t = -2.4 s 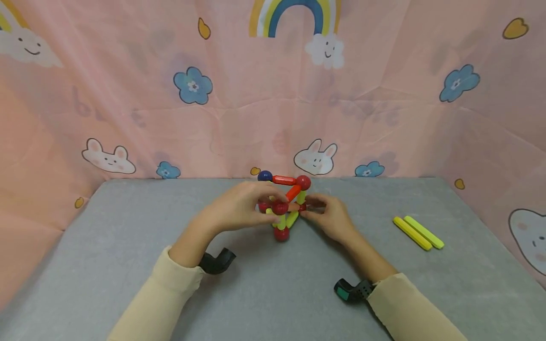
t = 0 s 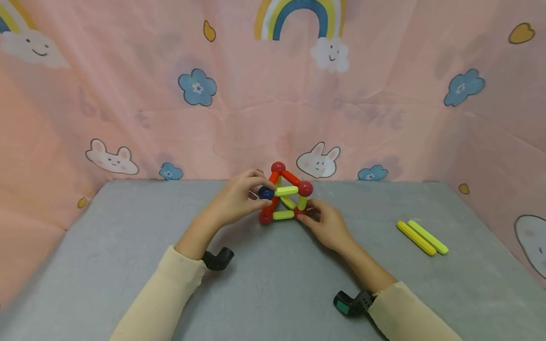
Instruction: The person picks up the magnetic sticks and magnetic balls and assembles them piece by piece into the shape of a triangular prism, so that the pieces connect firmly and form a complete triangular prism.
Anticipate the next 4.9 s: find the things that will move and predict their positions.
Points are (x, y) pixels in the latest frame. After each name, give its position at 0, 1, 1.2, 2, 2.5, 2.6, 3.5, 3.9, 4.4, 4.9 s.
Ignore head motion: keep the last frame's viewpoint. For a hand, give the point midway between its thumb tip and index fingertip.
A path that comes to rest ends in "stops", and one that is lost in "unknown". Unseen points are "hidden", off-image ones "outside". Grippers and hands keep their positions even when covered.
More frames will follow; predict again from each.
long yellow magnetic stick: (416, 239) (416, 239) (416, 239) (404, 234) (325, 207) (311, 209) (282, 204) (283, 202) (287, 202) (291, 204)
right hand: (307, 211) (391, 211) (410, 223) (405, 231) (328, 206) (312, 208) (288, 205) (290, 203) (322, 198) (311, 206)

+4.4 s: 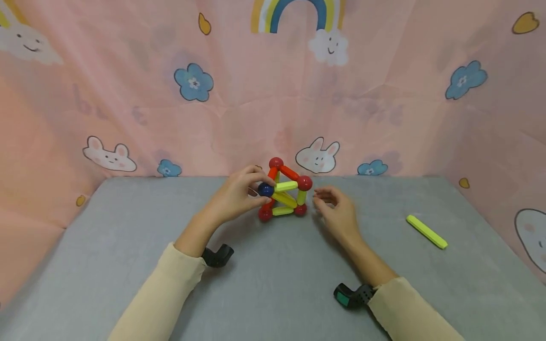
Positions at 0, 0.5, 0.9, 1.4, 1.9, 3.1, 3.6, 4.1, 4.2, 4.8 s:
long lime-green magnetic stick: (427, 232) (427, 232) (427, 232) (427, 232) (427, 232) (427, 232) (406, 220) (342, 195) (330, 192) (288, 195)
left hand: (280, 195) (283, 197) (296, 203) (286, 189) (280, 189) stops
right hand: (321, 194) (310, 203) (314, 199) (310, 201) (302, 204) (414, 217) (408, 217) (347, 192) (336, 190) (293, 198)

